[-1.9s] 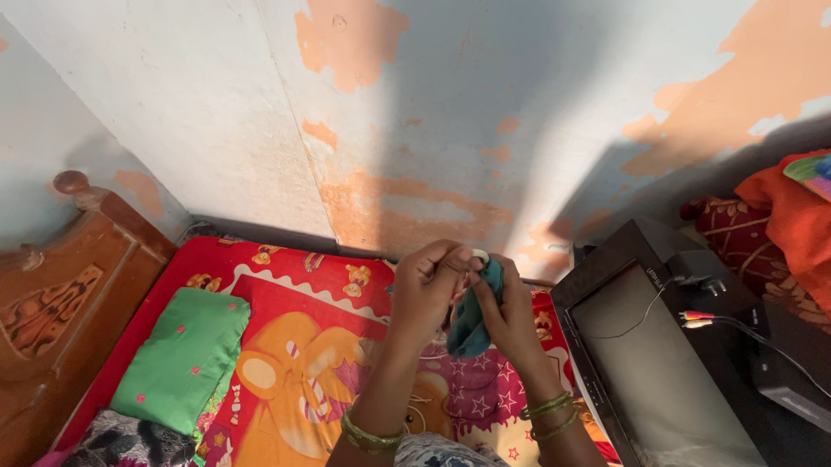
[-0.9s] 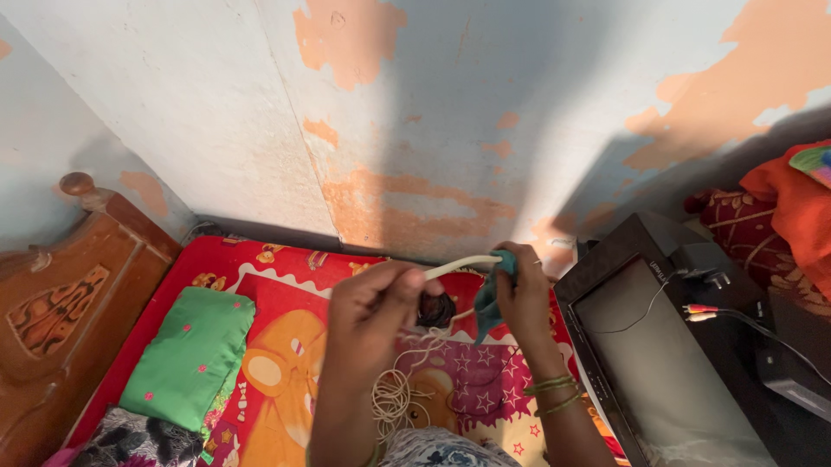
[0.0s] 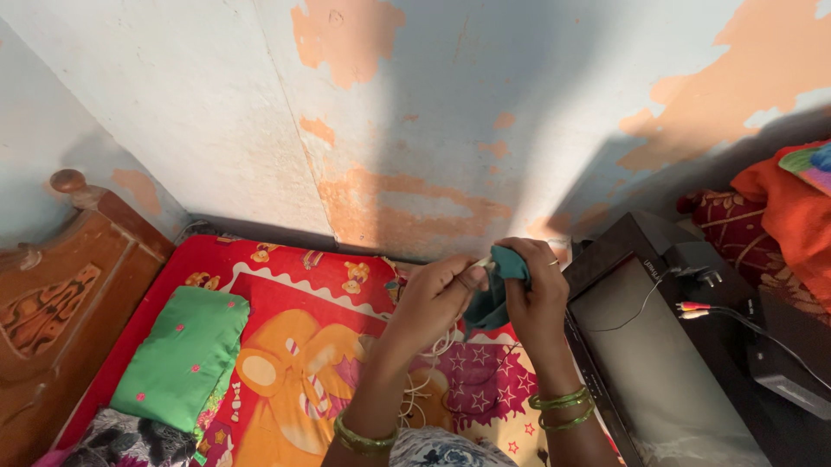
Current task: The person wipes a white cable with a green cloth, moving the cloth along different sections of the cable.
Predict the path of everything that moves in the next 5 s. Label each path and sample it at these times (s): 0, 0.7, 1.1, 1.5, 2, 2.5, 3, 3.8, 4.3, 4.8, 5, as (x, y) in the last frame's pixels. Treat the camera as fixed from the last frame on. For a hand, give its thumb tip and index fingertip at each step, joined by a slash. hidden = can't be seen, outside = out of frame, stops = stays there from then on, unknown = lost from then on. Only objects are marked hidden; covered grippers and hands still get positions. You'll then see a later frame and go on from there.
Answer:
white cable: (484, 263) (441, 348) (475, 254) (451, 241) (422, 238) (484, 253) (475, 257) (479, 260) (462, 248) (474, 265) (472, 270)
dark green cloth: (492, 291) (491, 286) (466, 317) (458, 317) (475, 310) (486, 296) (472, 303) (481, 304) (470, 310) (472, 308) (474, 303)
left hand: (482, 268)/(482, 291) (483, 258)/(482, 267) (466, 254)/(470, 267) (426, 235)/(448, 250) (369, 239)/(392, 247) (473, 250)/(481, 262) (466, 256)/(473, 272) (475, 254)/(477, 257) (443, 249)/(454, 257) (468, 267)/(469, 273) (455, 274)/(463, 284)
right hand: (511, 268)/(505, 242) (472, 288)/(492, 241) (471, 280)/(469, 262) (459, 284)/(461, 274) (473, 284)/(473, 276) (509, 245)/(507, 227) (473, 282)/(481, 239) (478, 288)/(489, 246) (474, 279)/(477, 251) (475, 273)/(479, 261) (484, 270)/(488, 256)

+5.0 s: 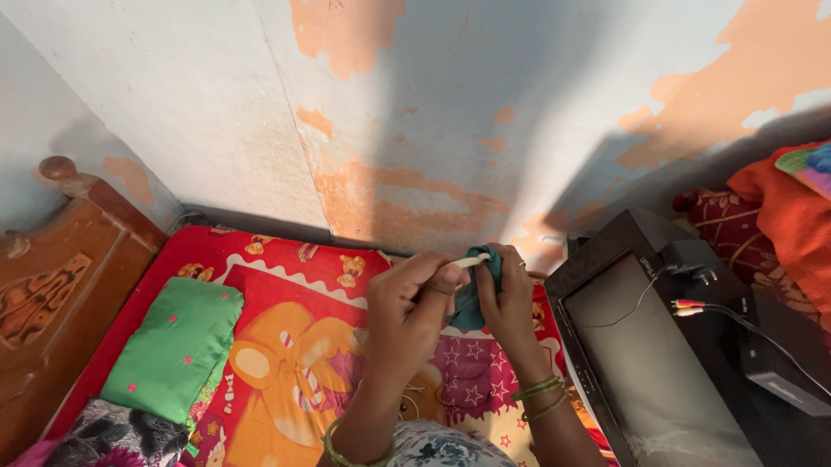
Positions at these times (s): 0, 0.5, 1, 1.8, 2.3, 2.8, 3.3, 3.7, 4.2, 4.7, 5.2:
white cable: (470, 262) (447, 263) (436, 244) (483, 240) (415, 370) (483, 251) (473, 242) (478, 249) (487, 254) (414, 399) (485, 254)
dark green cloth: (471, 296) (492, 290) (521, 282) (540, 285) (488, 293) (490, 285) (486, 289) (479, 297) (477, 300) (482, 289) (484, 291)
left hand: (454, 264)/(462, 275) (403, 273)/(416, 280) (332, 261)/(347, 260) (409, 241)/(430, 267) (485, 262)/(478, 272) (471, 247)/(464, 264) (452, 235)/(456, 259) (462, 244)/(461, 267) (477, 249)/(472, 270) stops
right hand: (481, 263)/(486, 249) (503, 259)/(504, 246) (530, 251)/(534, 239) (559, 243)/(565, 228) (494, 272)/(488, 248) (495, 264)/(503, 238) (493, 257)/(500, 239) (484, 266)/(490, 248) (483, 265)/(488, 245) (492, 268)/(496, 243) (498, 268)/(504, 243)

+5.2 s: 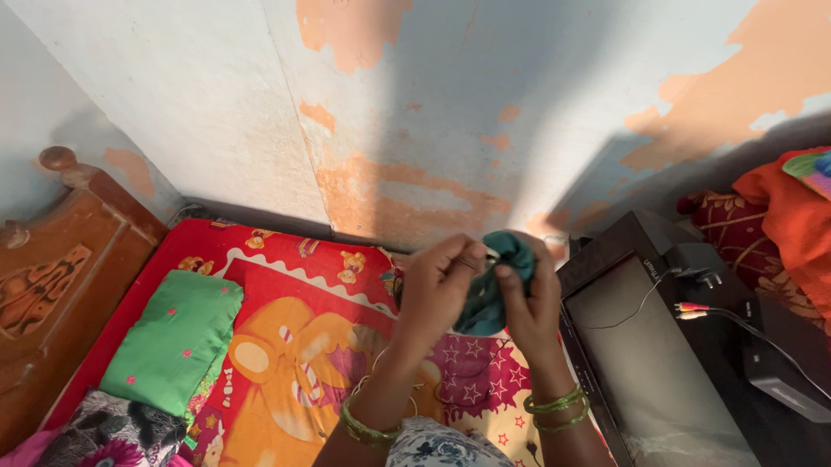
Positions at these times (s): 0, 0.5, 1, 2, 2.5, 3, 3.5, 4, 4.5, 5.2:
white cable: (491, 252) (485, 250) (486, 253) (455, 248) (406, 389) (471, 236) (479, 244) (486, 250) (462, 296) (479, 248)
dark green cloth: (488, 288) (486, 290) (479, 298) (468, 301) (483, 280) (467, 302) (468, 298) (475, 298) (478, 292) (474, 290)
left hand: (482, 243)/(479, 261) (469, 241)/(471, 262) (469, 247)/(469, 268) (427, 241)/(435, 267) (472, 258)/(464, 269) (445, 231)/(459, 255) (458, 240)/(468, 262) (472, 247)/(477, 267) (470, 245)/(471, 268) (465, 238)/(471, 261)
right hand: (503, 266)/(510, 241) (504, 265)/(507, 244) (490, 268)/(495, 250) (470, 272)/(473, 258) (489, 280)/(482, 255) (469, 268)/(474, 250) (474, 265)/(478, 250) (483, 266)/(486, 249) (487, 267)/(493, 244) (479, 261)/(484, 244)

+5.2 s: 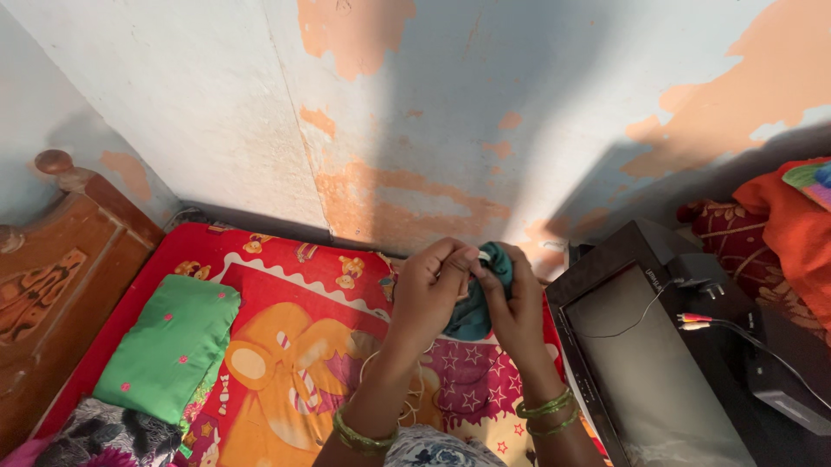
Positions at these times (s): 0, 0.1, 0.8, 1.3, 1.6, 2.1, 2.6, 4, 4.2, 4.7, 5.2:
white cable: (482, 256) (477, 250) (478, 250) (482, 250) (482, 252) (481, 251) (483, 251) (428, 247) (427, 258) (452, 368) (481, 247)
dark green cloth: (475, 298) (466, 306) (465, 310) (468, 308) (482, 300) (480, 299) (474, 309) (454, 329) (492, 315) (493, 296) (478, 322)
left hand: (468, 246)/(473, 270) (457, 247)/(464, 269) (454, 243)/(467, 260) (460, 247)/(473, 263) (461, 244)/(475, 261) (459, 245)/(473, 262) (458, 243)/(472, 258) (378, 238)/(402, 257) (360, 226)/(385, 262) (484, 298)/(478, 315) (452, 248)/(461, 275)
right hand: (481, 269)/(485, 251) (470, 273)/(474, 258) (470, 277)/(475, 259) (471, 275)/(476, 255) (499, 272)/(506, 250) (495, 271)/(504, 250) (484, 276)/(491, 257) (456, 293)/(455, 282) (491, 275)/(493, 262) (503, 297)/(487, 274) (474, 293)/(475, 276)

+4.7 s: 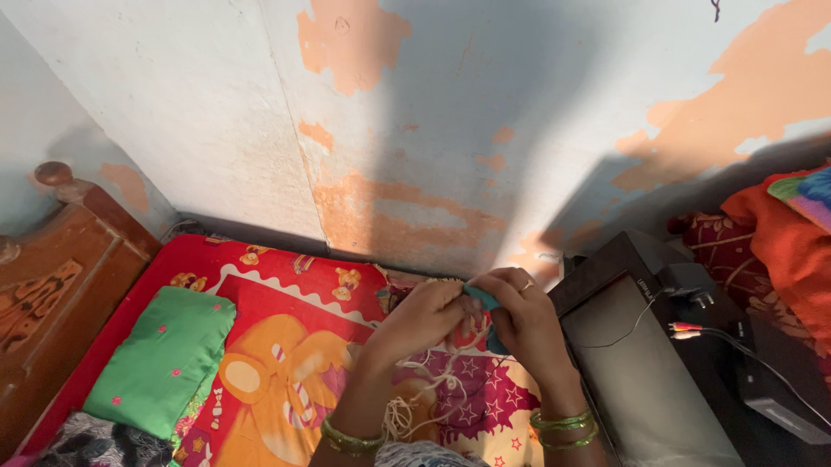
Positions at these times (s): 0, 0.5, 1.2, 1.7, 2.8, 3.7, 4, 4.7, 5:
white cable: (445, 374) (472, 253) (468, 259) (461, 258) (465, 262) (415, 360) (458, 257) (407, 391) (460, 311)
dark green cloth: (484, 301) (472, 327) (467, 313) (450, 330) (453, 325) (462, 316) (442, 341) (469, 295) (471, 321)
left hand: (476, 304)/(470, 320) (443, 255)/(452, 281) (442, 256)/(451, 274) (442, 258)/(452, 276) (450, 260)/(454, 284) (453, 257)/(455, 280) (441, 255)/(451, 270) (453, 293)/(435, 305) (464, 282)/(464, 288)
right hand: (495, 302)/(478, 280) (467, 298)/(468, 282) (476, 280)/(480, 261) (451, 294)/(448, 272) (458, 290)/(458, 268) (474, 286)/(475, 258) (439, 303)/(441, 273) (474, 302)/(462, 278) (480, 287)/(477, 267)

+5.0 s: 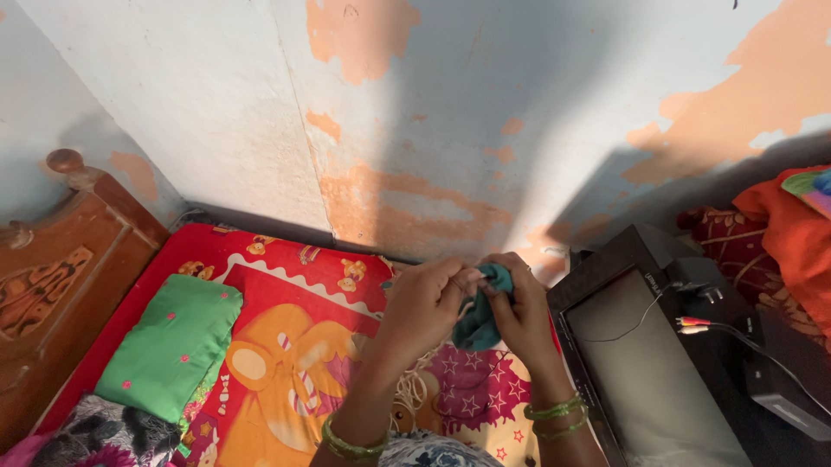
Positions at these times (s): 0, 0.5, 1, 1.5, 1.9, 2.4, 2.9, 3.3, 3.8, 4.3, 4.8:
white cable: (467, 305) (475, 256) (478, 258) (472, 259) (479, 265) (483, 265) (480, 262) (479, 263) (452, 263) (436, 377) (465, 248)
dark green cloth: (478, 315) (473, 308) (465, 324) (457, 323) (463, 321) (470, 316) (469, 311) (473, 308) (463, 316) (474, 292) (461, 327)
left hand: (472, 276)/(471, 282) (447, 248)/(460, 266) (457, 254)/(468, 273) (454, 253)/(467, 272) (464, 259)/(472, 283) (468, 259)/(476, 283) (467, 254)/(476, 278) (466, 252)/(474, 277) (423, 251)/(438, 277) (469, 299)/(446, 308) (438, 249)/(449, 278)
right hand: (487, 282)/(485, 262) (483, 273)/(486, 257) (469, 285)/(471, 268) (461, 287)/(461, 272) (473, 284)/(473, 265) (477, 279)/(481, 263) (479, 277)/(484, 255) (479, 276)/(489, 257) (467, 279)/(469, 267) (484, 296)/(472, 276) (462, 290)/(463, 280)

